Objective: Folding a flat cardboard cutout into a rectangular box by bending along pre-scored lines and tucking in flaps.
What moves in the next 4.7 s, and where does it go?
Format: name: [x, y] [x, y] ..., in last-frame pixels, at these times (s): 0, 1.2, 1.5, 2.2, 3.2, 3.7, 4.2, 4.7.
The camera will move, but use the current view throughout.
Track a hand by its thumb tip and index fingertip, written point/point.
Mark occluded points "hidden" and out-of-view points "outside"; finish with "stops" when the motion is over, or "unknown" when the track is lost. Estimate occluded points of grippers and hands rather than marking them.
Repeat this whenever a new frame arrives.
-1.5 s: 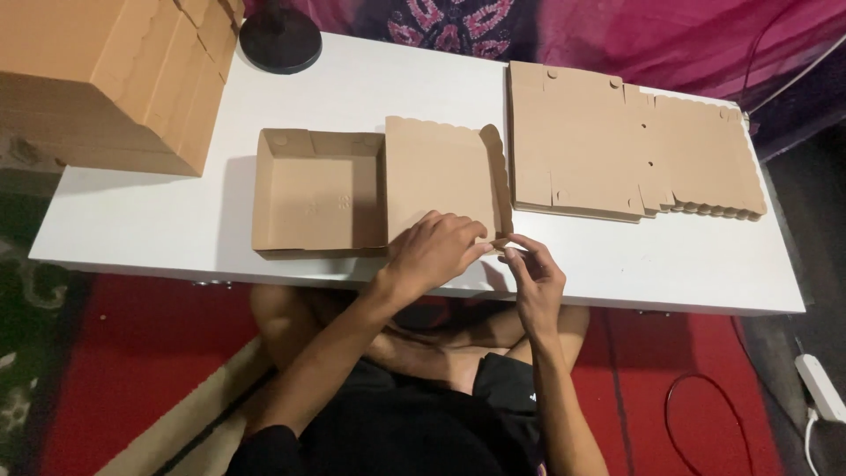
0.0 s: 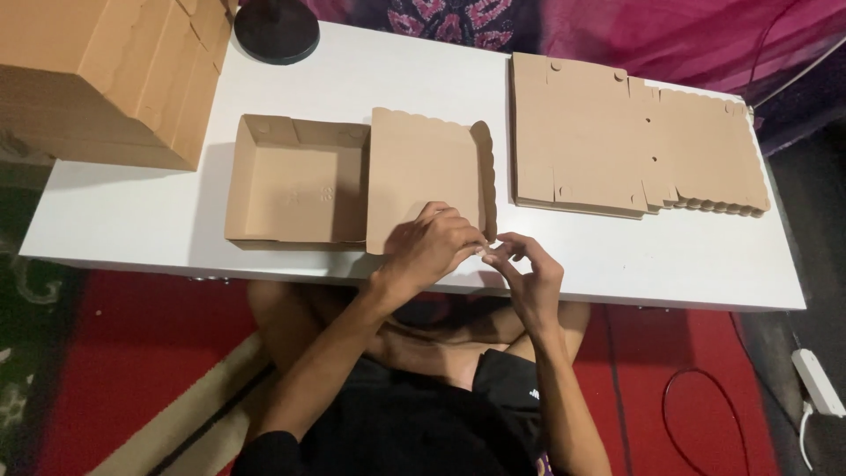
brown cardboard box with hinged lid: [366, 182] [362, 183] [362, 184] [401, 205] [413, 145] [404, 139] stops
left hand: [476, 248]/[478, 244] [460, 256]/[463, 247] [458, 255]/[464, 247] [472, 310]/[482, 303] [423, 283]/[423, 273] [408, 254]/[408, 252] [408, 251]/[412, 241] [413, 251]/[419, 239]
right hand: [483, 258]/[499, 238] [469, 260]/[471, 261] [471, 264]/[472, 263] [534, 183]/[536, 180] [450, 242]/[448, 244] [421, 261]/[420, 266] [420, 249]/[421, 253] [418, 244]/[417, 249]

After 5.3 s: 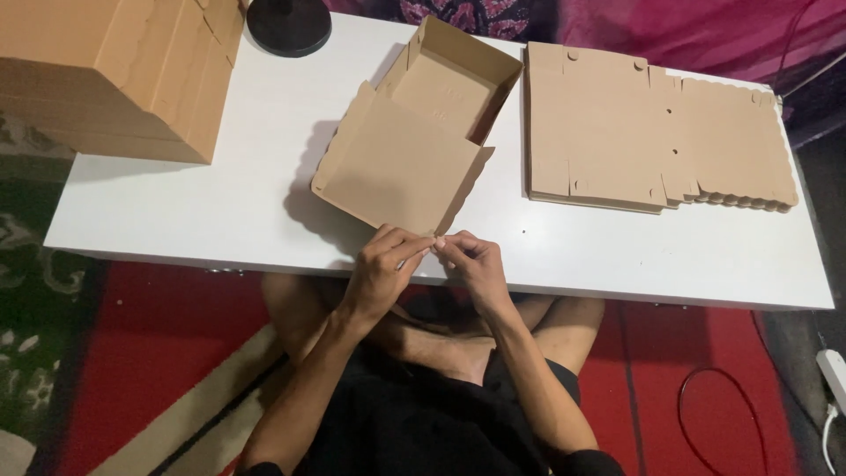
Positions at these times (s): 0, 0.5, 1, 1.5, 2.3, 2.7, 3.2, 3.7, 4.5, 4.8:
brown cardboard box with hinged lid: [420, 128] [422, 131] [418, 135] [417, 146] [408, 190] [413, 189] [415, 178] [439, 178] [442, 203] [439, 196]
left hand: [425, 249]/[435, 244] [425, 252]/[437, 248] [416, 259]/[412, 252] [388, 255]/[385, 257] [299, 246]/[297, 247] [298, 247]/[303, 249] [303, 226]/[297, 204] [382, 202]/[356, 155] [435, 262]/[390, 208] [408, 229]/[373, 186]
right hand: [436, 241]/[432, 247] [435, 247]/[433, 247] [419, 246]/[432, 235] [390, 257]/[398, 250] [485, 252]/[488, 240] [506, 237]/[515, 200] [522, 232]/[533, 204] [516, 256]/[515, 228] [530, 205]/[521, 196] [508, 227]/[511, 219]

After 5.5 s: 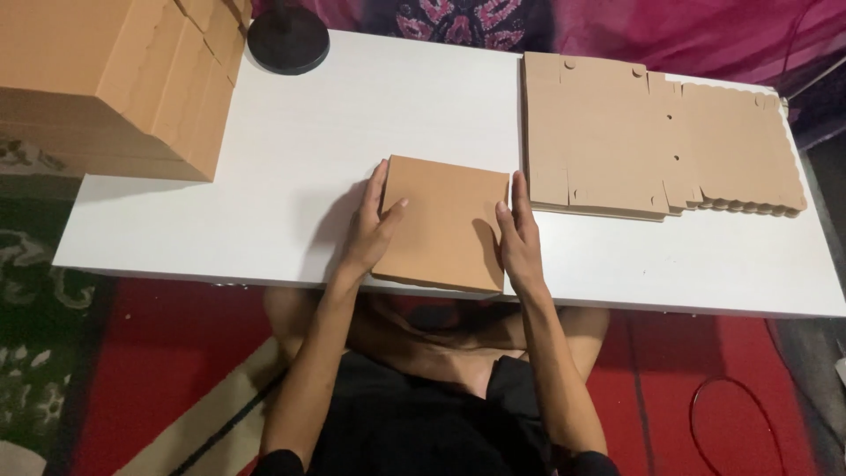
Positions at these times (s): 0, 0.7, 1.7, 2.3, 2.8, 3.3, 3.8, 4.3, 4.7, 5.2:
brown cardboard box with hinged lid: [444, 222] [436, 219] [436, 215] [439, 219] [435, 219] [454, 208] [448, 215] [426, 203] [399, 202] [388, 213]
left hand: [404, 202]/[383, 160] [395, 202]/[383, 156] [425, 278]/[401, 228] [396, 272]/[398, 229] [381, 269]/[391, 238] [384, 265]/[366, 236] [376, 265]/[372, 256] [373, 250]/[360, 213] [358, 254]/[333, 212] [329, 259]/[320, 247]
right hand: [501, 201]/[521, 173] [474, 250]/[486, 211] [432, 278]/[469, 228] [469, 281]/[474, 237] [491, 281]/[486, 253] [504, 272]/[502, 252] [529, 272]/[552, 238] [488, 252]/[486, 234] [466, 243]/[469, 213] [430, 278]/[445, 241]

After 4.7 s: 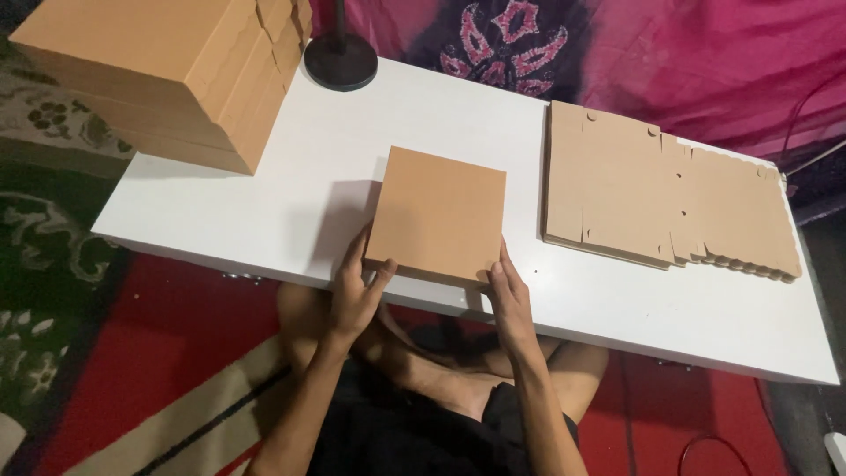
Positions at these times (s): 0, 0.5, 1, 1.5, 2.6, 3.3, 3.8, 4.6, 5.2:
brown cardboard box with hinged lid: [438, 216] [421, 225] [423, 225] [414, 224] [429, 115] [428, 57] [427, 54] [442, 72] [442, 72]
left hand: [396, 259]/[375, 218] [361, 262]/[353, 249] [361, 268]/[333, 224] [360, 261]/[346, 239] [373, 162]/[375, 136] [377, 104]/[374, 108] [375, 101]/[373, 106] [387, 125]/[376, 120] [420, 202]/[396, 179]
right hand: [497, 261]/[499, 234] [456, 291]/[472, 258] [469, 271]/[485, 243] [466, 272]/[475, 245] [457, 179]/[463, 166] [456, 117]/[459, 129] [458, 119]/[459, 130] [449, 129]/[487, 117] [454, 201]/[479, 188]

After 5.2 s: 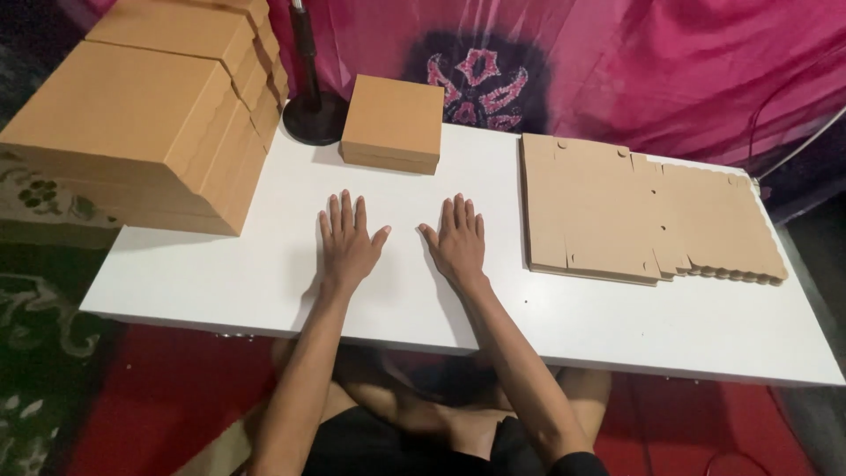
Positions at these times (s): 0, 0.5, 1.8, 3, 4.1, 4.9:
flat cardboard box cutout: [645, 210] [645, 210] [648, 178] [658, 169] [524, 266] [461, 246]
left hand: [387, 226]/[360, 203] [406, 270]/[399, 249] [537, 202]/[523, 215] [536, 169]/[549, 164] [371, 293]/[378, 274] [306, 310]/[323, 283]
right hand: [421, 221]/[447, 203] [469, 272]/[469, 256] [648, 236]/[662, 246] [714, 227]/[717, 222] [534, 341]/[530, 325] [523, 305]/[519, 293]

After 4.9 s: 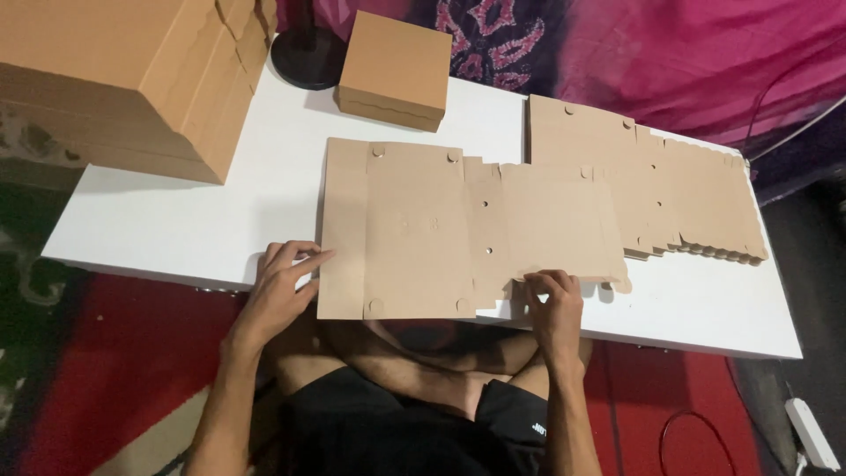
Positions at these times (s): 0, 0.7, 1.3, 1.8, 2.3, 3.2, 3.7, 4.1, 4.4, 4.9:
left hand: [315, 282]/[333, 256] [339, 272]/[326, 271] [314, 273]/[316, 260] [305, 275]/[313, 261] [302, 274]/[312, 261] [304, 274]/[313, 261] [305, 276]/[314, 261] [351, 264]/[323, 227] [345, 274]/[311, 238] [290, 269]/[257, 230]
right hand: [528, 290]/[524, 278] [363, 275]/[367, 267] [334, 269]/[348, 256] [324, 274]/[340, 253] [360, 276]/[376, 263] [325, 272]/[338, 260] [351, 281]/[367, 262] [347, 280]/[367, 259] [345, 280]/[369, 217] [342, 280]/[368, 215]

